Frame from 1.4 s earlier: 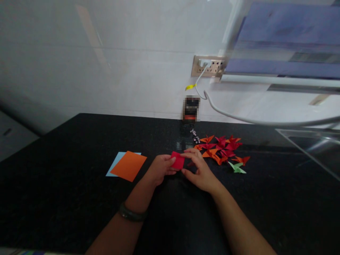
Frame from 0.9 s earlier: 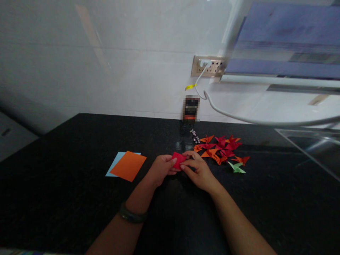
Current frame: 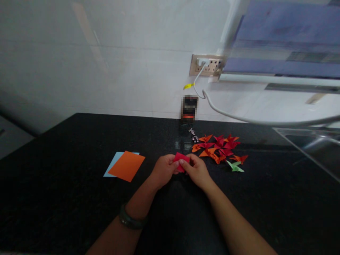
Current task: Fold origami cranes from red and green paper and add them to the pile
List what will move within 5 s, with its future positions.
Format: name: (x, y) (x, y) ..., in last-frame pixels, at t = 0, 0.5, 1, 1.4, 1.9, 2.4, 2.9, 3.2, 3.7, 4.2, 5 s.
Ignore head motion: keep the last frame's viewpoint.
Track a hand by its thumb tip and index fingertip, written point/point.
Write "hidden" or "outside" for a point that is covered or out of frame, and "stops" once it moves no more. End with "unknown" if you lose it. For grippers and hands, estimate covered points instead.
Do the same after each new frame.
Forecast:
red origami paper: (181, 161) (181, 161) (178, 158) (178, 157) (180, 157) (182, 161) (181, 160) (181, 162) (179, 164) (178, 166) (179, 169)
left hand: (182, 162)/(183, 162) (180, 158)/(180, 161) (172, 149)/(177, 154) (176, 156)/(176, 154) (182, 160)/(180, 156) (178, 161)/(179, 153) (178, 156)/(179, 158) (178, 156)/(179, 158) (178, 154)/(178, 159) (179, 157)/(179, 161) (181, 158)/(181, 161)
right hand: (181, 161)/(183, 162) (183, 159)/(184, 164) (185, 160)/(183, 160) (181, 164)/(179, 163) (184, 161)/(183, 164) (181, 164)/(183, 155) (180, 163)/(185, 155) (182, 161)/(182, 157) (186, 164)/(176, 163) (184, 168)/(174, 169) (181, 161)/(183, 166)

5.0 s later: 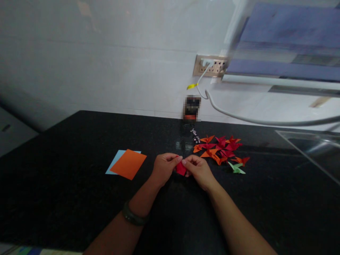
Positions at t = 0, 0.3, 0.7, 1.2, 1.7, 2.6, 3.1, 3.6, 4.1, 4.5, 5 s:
red origami paper: (181, 169) (180, 171) (182, 173) (181, 169) (185, 165) (184, 165) (184, 166) (185, 168) (183, 168) (183, 163) (180, 160)
right hand: (182, 161)/(184, 166) (180, 165)/(185, 167) (180, 167)/(186, 169) (178, 166)/(182, 173) (181, 164)/(184, 170) (186, 158)/(186, 161) (186, 162)/(184, 159) (188, 163)/(184, 164) (183, 161)/(184, 163) (185, 158)/(186, 162) (186, 158)/(184, 164)

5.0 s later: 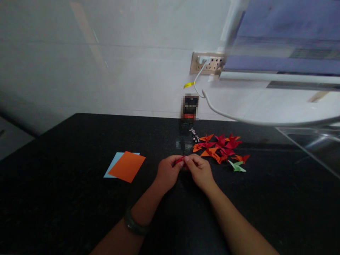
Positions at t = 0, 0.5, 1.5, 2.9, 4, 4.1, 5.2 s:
red origami paper: (180, 161) (181, 161) (182, 157) (184, 155) (185, 156) (185, 156) (184, 161)
right hand: (186, 158)/(184, 165) (186, 159)/(186, 161) (185, 159)/(186, 161) (192, 157)/(189, 155) (191, 157)/(187, 156) (191, 157)/(188, 157) (187, 159)/(189, 161)

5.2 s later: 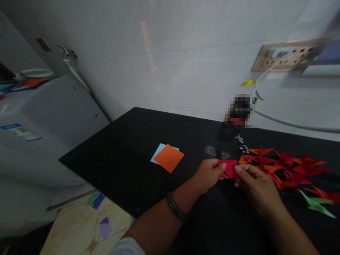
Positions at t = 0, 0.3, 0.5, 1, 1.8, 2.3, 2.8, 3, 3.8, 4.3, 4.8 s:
left hand: (227, 164)/(231, 169) (228, 163)/(230, 169) (227, 163)/(229, 168) (227, 163)/(229, 168) (228, 162)/(228, 167) (232, 176)/(235, 168) (232, 173)/(232, 166) (224, 168)/(230, 163) (229, 163)/(233, 163) stops
right hand: (234, 168)/(235, 171) (235, 168)/(235, 171) (236, 168)/(236, 171) (236, 165)/(234, 169) (236, 165)/(233, 168) (235, 168)/(233, 167) (233, 172)/(225, 167) (235, 174)/(224, 167) (238, 169)/(229, 172) (236, 169)/(228, 169) (232, 170)/(227, 180)

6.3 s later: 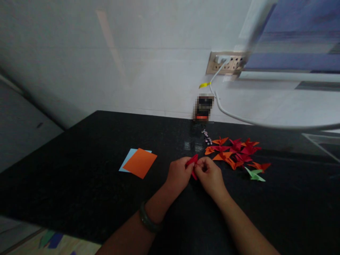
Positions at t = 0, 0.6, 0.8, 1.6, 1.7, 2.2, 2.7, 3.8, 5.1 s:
right hand: (195, 164)/(197, 166) (193, 163)/(195, 170) (194, 164)/(195, 169) (194, 161)/(195, 165) (194, 161)/(195, 165) (197, 165)/(196, 166) (195, 164)/(199, 172) (192, 165)/(194, 168) (199, 159)/(198, 161)

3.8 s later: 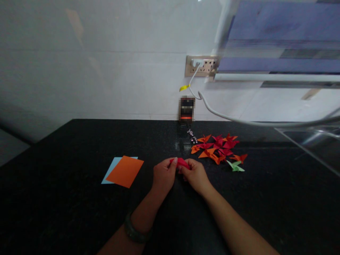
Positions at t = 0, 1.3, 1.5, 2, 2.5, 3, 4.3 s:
red origami paper: (181, 164) (181, 169) (182, 171) (184, 173) (182, 173) (180, 178) (177, 159)
left hand: (176, 159)/(178, 160) (182, 161)/(183, 164) (181, 158)/(183, 165) (184, 162)/(186, 168) (183, 163)/(185, 167) (182, 165)/(183, 173) (176, 155)/(180, 163)
right hand: (179, 166)/(181, 169) (185, 159)/(184, 162) (185, 161)/(184, 164) (184, 161)/(183, 164) (184, 160)/(183, 165) (181, 162)/(181, 166) (179, 170)/(175, 170)

